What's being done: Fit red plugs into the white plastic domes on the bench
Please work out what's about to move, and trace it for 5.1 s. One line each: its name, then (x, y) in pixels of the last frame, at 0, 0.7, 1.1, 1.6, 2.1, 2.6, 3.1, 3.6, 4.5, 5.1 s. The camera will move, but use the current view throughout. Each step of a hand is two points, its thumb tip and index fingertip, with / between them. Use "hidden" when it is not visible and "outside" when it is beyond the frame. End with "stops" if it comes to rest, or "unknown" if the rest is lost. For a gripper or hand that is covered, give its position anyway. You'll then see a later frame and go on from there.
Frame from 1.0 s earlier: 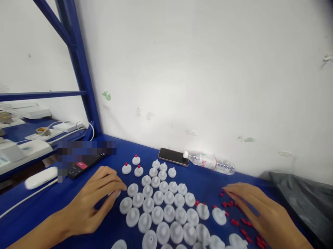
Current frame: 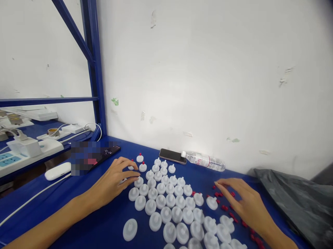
white plastic dome: (138, 182) (132, 172) (150, 169) (162, 179) (162, 180) (171, 184) (169, 184) (154, 163) (139, 166) (135, 185)
small red plug: hidden hidden (203, 167) (173, 174) (173, 182) (169, 190) (167, 188) hidden hidden hidden
left hand: (136, 175)/(141, 176) (129, 170)/(134, 167) (152, 169)/(160, 163) (162, 183)/(170, 177) (165, 185)/(166, 174) (171, 196)/(175, 174) (173, 197)/(176, 179) (162, 171)/(159, 156) (156, 169)/(154, 170) (145, 177)/(142, 178)
right hand: (221, 187)/(218, 184) (219, 187)/(212, 181) (211, 165)/(203, 164) (178, 176)/(172, 172) (175, 183)/(171, 179) (170, 192)/(165, 187) (171, 190)/(165, 187) (187, 183)/(182, 169) (191, 179)/(186, 167) (204, 171)/(196, 164)

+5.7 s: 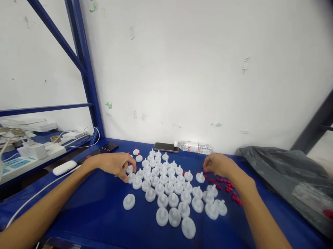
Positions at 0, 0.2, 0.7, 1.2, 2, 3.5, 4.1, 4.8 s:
white plastic dome: (131, 177) (132, 173) (141, 156) (150, 160) (147, 160) (152, 159) (150, 162) (135, 147)
small red plug: hidden hidden hidden hidden (199, 162) (158, 163) (153, 167) hidden
left hand: (128, 181)/(135, 175) (131, 180)/(135, 175) (144, 158)/(141, 155) (149, 163)/(152, 155) (149, 164)/(149, 158) (156, 166)/(158, 153) (155, 169)/(156, 155) (143, 145)/(140, 151)
right hand: (208, 170)/(206, 170) (208, 172)/(206, 171) (207, 170)/(204, 171) (209, 171)/(205, 172) (202, 163)/(200, 165) (162, 165)/(158, 161) (160, 164)/(156, 166) (167, 161)/(164, 161)

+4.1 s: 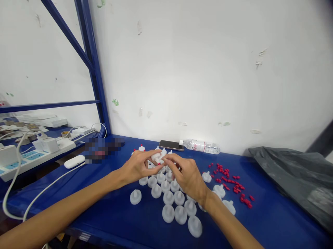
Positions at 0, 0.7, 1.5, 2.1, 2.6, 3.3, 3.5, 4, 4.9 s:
white plastic dome: (157, 158) (141, 144) hidden hidden (139, 160) stops
white plastic dome: (136, 196) (136, 196) (136, 196) (136, 196) (138, 187) (174, 159) (171, 159) (166, 164) (161, 155)
small red plug: (159, 164) hidden hidden hidden (138, 156) stops
small red plug: hidden hidden hidden hidden (206, 164) (181, 153) (174, 158) (169, 161) hidden
left hand: (161, 166)/(162, 152) (149, 142)/(145, 148) unknown
right hand: (167, 161)/(162, 163) (173, 158)/(170, 158) (172, 162)/(170, 163) (187, 151)/(184, 150) (209, 163)/(209, 163) (182, 153)/(180, 153) (175, 158)/(173, 159) (172, 161)/(168, 163) (172, 161)/(169, 157)

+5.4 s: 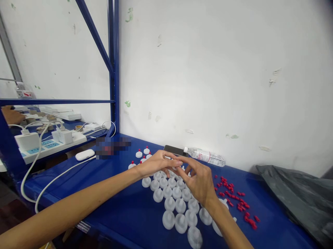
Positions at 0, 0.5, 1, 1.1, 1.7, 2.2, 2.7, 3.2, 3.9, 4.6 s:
white plastic dome: (169, 159) (170, 161) (170, 162) (170, 162) (152, 142) (154, 151) hidden hidden hidden hidden
white plastic dome: hidden hidden hidden hidden hidden hidden hidden (159, 156) (162, 149) (172, 162)
small red plug: hidden hidden hidden hidden hidden hidden hidden (217, 179) (202, 164) (183, 162)
left hand: (183, 165)/(183, 165) (181, 164)/(185, 163) (180, 168)/(182, 165) (179, 168)/(182, 165) (157, 145)/(158, 141) (160, 149)/(158, 148) (160, 148)/(159, 144) (163, 155)/(163, 152) (165, 145)/(167, 147) (181, 171)/(178, 162)
right hand: (178, 166)/(175, 159) (181, 164)/(178, 163) (178, 167)/(176, 167) (178, 167)/(175, 167) (183, 164)/(178, 159) (189, 162)/(183, 156) (209, 160)/(204, 155) (216, 176)/(223, 179) (204, 167)/(201, 165) (180, 166)/(181, 163)

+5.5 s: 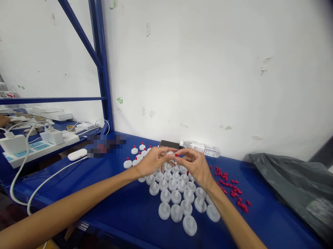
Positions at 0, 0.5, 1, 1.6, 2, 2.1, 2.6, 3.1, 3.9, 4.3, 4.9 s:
white plastic dome: (170, 154) (168, 159) (191, 156) (191, 164) stops
white plastic dome: (142, 178) (142, 178) (142, 178) (142, 178) (142, 178) (142, 176) (144, 172) (148, 162) (163, 160) (170, 167) (171, 168)
small red plug: (176, 155) (173, 160) (190, 151) (192, 159) stops
small red plug: (188, 172) (188, 172) (188, 172) (188, 172) (188, 172) (188, 172) (188, 173) (188, 169) (180, 164) (179, 170) (176, 168)
left hand: (177, 155)/(179, 152) (179, 162)/(179, 159) (162, 149)/(160, 156) (161, 157)/(152, 163) (141, 180)/(140, 173) (141, 184)/(141, 173) (146, 181)/(140, 175) (149, 165)/(147, 164) (168, 161)/(169, 161) (171, 166)/(175, 167) (174, 170)/(177, 169)
right hand: (173, 157)/(176, 156) (170, 160)/(170, 162) (192, 153)/(191, 152) (198, 158)/(198, 159) (193, 165)/(193, 169) (187, 164)/(189, 168) (190, 172)/(190, 174) (191, 166)/(189, 169) (181, 164)/(180, 165) (181, 171)/(179, 173) (178, 168)/(176, 169)

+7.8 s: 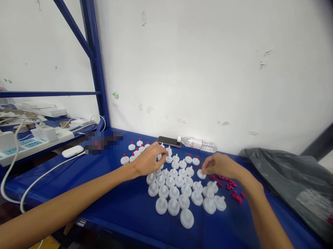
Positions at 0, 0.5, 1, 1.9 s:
white plastic dome: (201, 174) (178, 163) (171, 158) (169, 158)
small red plug: hidden hidden (207, 173) (180, 149)
left hand: (164, 156)/(168, 159) (178, 168)/(181, 157) (172, 162)/(173, 154) (172, 162)/(177, 153)
right hand: (201, 172)/(204, 171) (182, 163)/(182, 162) (205, 170)/(210, 169) (182, 151)/(180, 150)

